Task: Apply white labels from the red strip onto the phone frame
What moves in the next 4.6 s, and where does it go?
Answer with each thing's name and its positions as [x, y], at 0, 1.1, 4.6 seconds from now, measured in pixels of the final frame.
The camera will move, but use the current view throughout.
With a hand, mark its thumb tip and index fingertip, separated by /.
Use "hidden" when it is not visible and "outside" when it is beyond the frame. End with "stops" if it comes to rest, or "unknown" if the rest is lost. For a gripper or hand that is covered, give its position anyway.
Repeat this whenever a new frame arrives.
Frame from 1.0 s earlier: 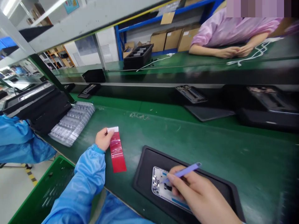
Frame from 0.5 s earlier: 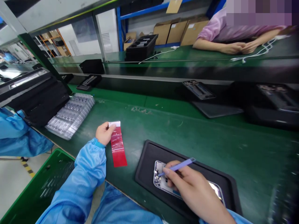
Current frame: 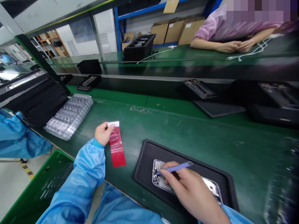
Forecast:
purple pry tool: [176, 168] [181, 199] hidden
right hand: [163, 169]/[163, 171] [163, 186]/[159, 182] unknown

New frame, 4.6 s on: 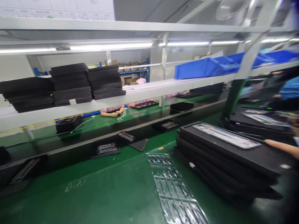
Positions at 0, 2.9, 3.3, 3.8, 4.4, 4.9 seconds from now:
purple pry tool: hidden [139, 219] [131, 186] [133, 212] outside [109, 221]
flat black foam mat: [135, 142] [123, 215] [109, 214] outside [116, 218] [116, 218]
silver phone frame: [127, 136] [127, 184] [123, 193] [127, 221] [115, 218] [115, 218]

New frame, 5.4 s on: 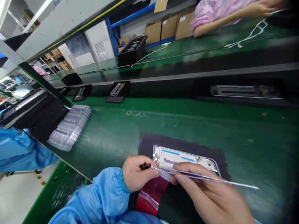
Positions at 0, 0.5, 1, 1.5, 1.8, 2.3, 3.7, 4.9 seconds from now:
red strip with white labels: [152, 192] [152, 194] [152, 193] [141, 184] [113, 153] [113, 153] [113, 154] [111, 150]
purple pry tool: [210, 179] [201, 176] [201, 176] [197, 156] [174, 150] [173, 149] [175, 165] outside
left hand: [162, 172]/[158, 169] [161, 172]/[159, 170] [161, 171]/[159, 169] [142, 157]/[141, 154] [110, 131]/[108, 128] stops
right hand: [176, 173]/[172, 169] [172, 171]/[168, 168] [173, 170]/[168, 169] [172, 156]/[171, 160] [159, 152]/[161, 154] [159, 151]/[161, 152] [159, 161]/[157, 159] outside

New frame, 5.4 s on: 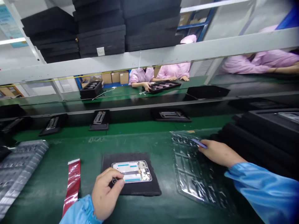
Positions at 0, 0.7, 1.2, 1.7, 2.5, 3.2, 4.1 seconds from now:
purple pry tool: [199, 143] [139, 175] [139, 184] [152, 179] [132, 170] [135, 175] [157, 147]
small black flex cable: [114, 180] [125, 177] [126, 185] [132, 176] hidden hidden hidden
left hand: [123, 179]/[125, 178] [129, 182]/[127, 175] [126, 185]/[126, 185] [135, 181]/[132, 173] [130, 183]/[127, 167] [130, 183]/[126, 168] [129, 183]/[124, 169]
right hand: [198, 137]/[204, 141] [127, 180]/[126, 175] [129, 187]/[125, 179] [142, 175]/[138, 175] [135, 166]/[133, 165] [139, 170]/[134, 167] [146, 151]/[144, 152]

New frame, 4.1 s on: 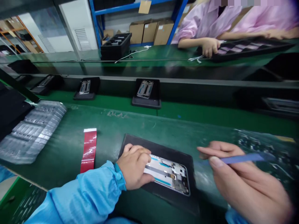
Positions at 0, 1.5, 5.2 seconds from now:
purple pry tool: [238, 159] [194, 168] [199, 91]
black rimmed tray: [147, 93] [147, 93] [181, 97]
silver phone frame: [145, 88] [145, 88] [178, 90]
left hand: [155, 180]/[151, 162] [154, 180]/[151, 163] [102, 145]/[102, 144]
right hand: [205, 157]/[196, 154] [176, 163]/[172, 161] [195, 91]/[197, 91]

